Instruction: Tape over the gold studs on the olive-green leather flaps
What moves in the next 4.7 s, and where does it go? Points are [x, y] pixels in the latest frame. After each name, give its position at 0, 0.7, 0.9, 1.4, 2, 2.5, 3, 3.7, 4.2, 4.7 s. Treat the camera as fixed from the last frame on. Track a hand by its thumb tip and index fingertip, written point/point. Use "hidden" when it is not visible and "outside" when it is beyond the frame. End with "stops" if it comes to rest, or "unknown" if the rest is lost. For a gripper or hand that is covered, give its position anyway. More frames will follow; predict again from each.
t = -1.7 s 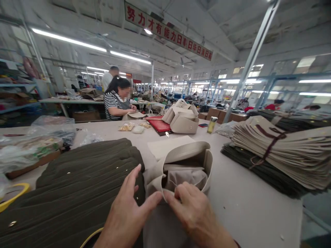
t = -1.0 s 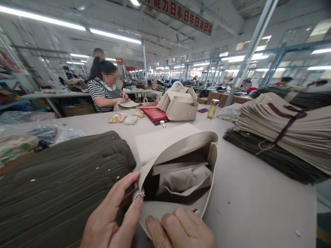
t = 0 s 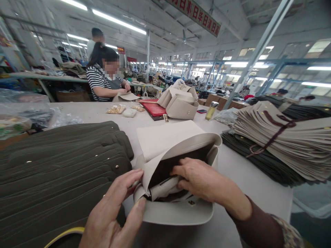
left hand: [139, 198]/[142, 174] [138, 194]/[139, 171] [138, 192]/[140, 171] [139, 192]/[141, 170] [139, 195]/[141, 189] [139, 195]/[141, 187] [139, 194]/[141, 187] [142, 192]/[145, 185] [143, 188]/[148, 183] [144, 190]/[149, 184]
right hand: [182, 182]/[173, 178] [191, 166]/[185, 167] [190, 164]/[187, 165] [186, 170]/[185, 170] [185, 172]/[183, 174] [185, 175]/[180, 182] [185, 173]/[182, 176] [177, 176]/[173, 173] [157, 183]/[153, 182] [156, 180]/[152, 185]

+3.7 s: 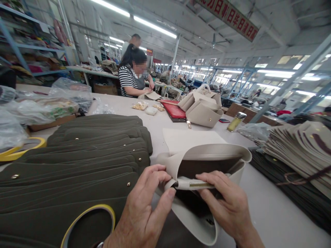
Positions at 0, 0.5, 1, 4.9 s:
beige leather handbag with zipper pocket: [203, 183] [202, 178] [202, 177] [196, 180]
right hand: [202, 184]/[198, 180] [183, 186]/[180, 183] [183, 183]/[179, 187] [233, 197]/[218, 192]

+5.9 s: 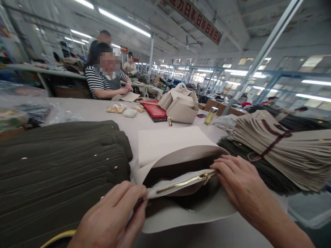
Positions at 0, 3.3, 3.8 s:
beige leather handbag with zipper pocket: [181, 183] [159, 160] [159, 160]

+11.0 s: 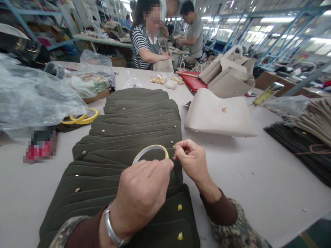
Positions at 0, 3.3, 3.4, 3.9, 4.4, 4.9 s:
thin yellow tape roll: [151, 159] hidden hidden [143, 157] [153, 155] [152, 154]
small piece of yellow tape: hidden hidden hidden [182, 162] [173, 156] [175, 157]

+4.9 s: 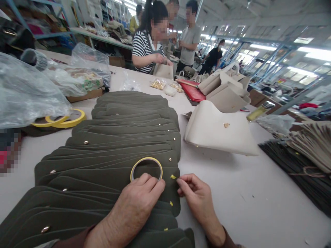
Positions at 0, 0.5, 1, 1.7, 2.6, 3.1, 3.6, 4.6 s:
thin yellow tape roll: [146, 173] [146, 172] [133, 167] [126, 184] [128, 190] [133, 194] [132, 184] [135, 188]
small piece of yellow tape: [173, 177] [170, 174] [168, 191] hidden hidden hidden hidden hidden
left hand: [157, 189]/[162, 190] [156, 189]/[160, 194] [146, 180]/[151, 178] [137, 206]/[146, 196] [142, 209]/[147, 212] [150, 219]/[153, 221] [142, 202]/[146, 207] [139, 215]/[153, 208]
right hand: [179, 178]/[178, 183] [172, 174]/[170, 178] [175, 179]/[172, 181] [170, 181]/[166, 182] [155, 200]/[153, 206] [168, 186]/[169, 189] [168, 194]/[167, 200] [171, 200]/[166, 205]

